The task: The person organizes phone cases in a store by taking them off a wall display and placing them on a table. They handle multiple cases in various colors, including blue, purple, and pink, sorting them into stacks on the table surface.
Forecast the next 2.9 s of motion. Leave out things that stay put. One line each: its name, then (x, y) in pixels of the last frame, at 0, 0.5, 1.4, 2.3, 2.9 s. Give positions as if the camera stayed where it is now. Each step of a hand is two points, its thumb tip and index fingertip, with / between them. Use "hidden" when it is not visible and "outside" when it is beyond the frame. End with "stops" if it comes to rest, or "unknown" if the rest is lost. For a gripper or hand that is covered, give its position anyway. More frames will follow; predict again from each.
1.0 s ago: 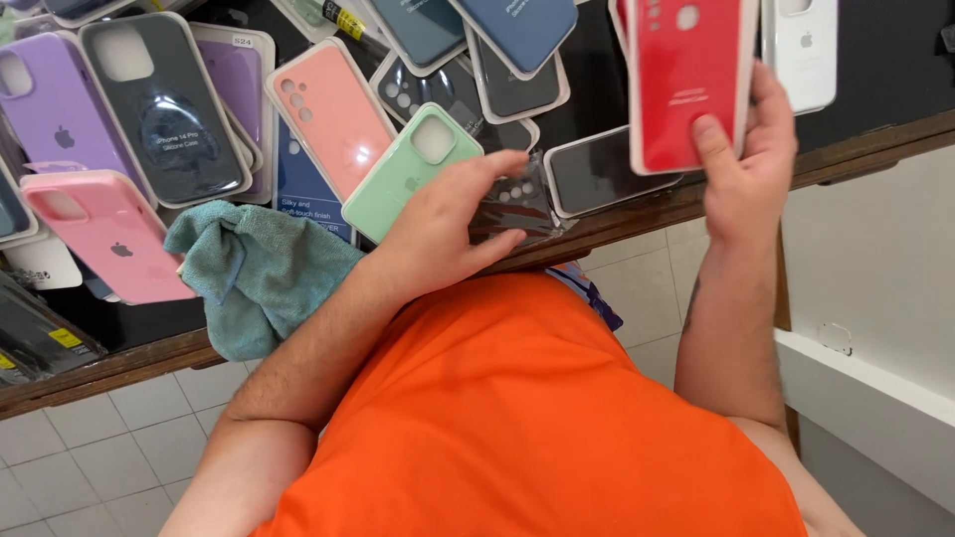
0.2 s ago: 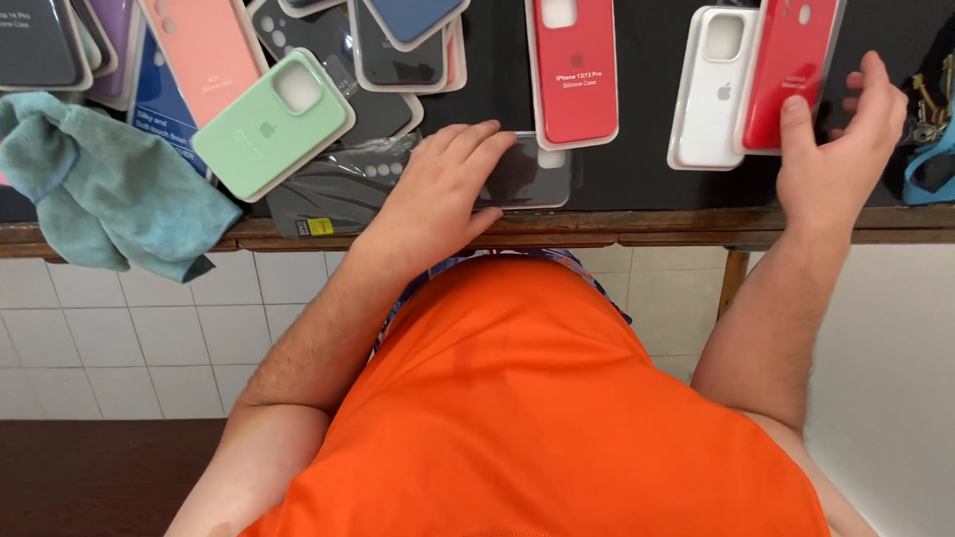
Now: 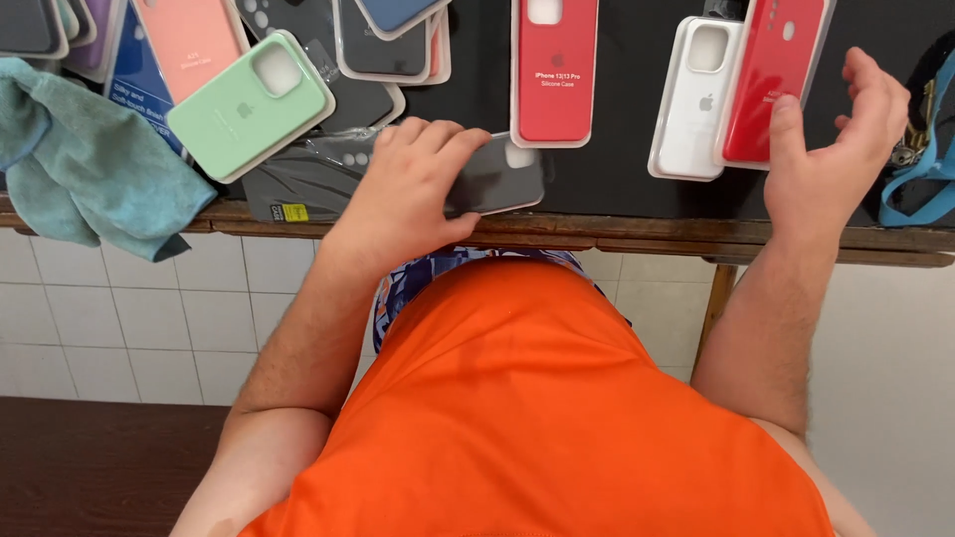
dark gray packaged phone case: (475, 176) (439, 161) (476, 146) stops
red packaged iPhone case: (554, 63) (550, 66) (550, 130) stops
blue iPhone 13 Pro case: (397, 6) (397, 6) outside (631, 7) (611, 44)
black iPhone 13 Pro case: (382, 37) (382, 37) (382, 37) outside outside
left hand: (472, 215)/(486, 139) (456, 202)/(422, 108) (360, 23)/outside (395, 59)/outside (401, 51)/outside
right hand: (792, 96)/(853, 58) (529, 154)/(537, 79) (502, 50)/(506, 21) (631, 69)/(689, 18) (605, 113)/(668, 44)

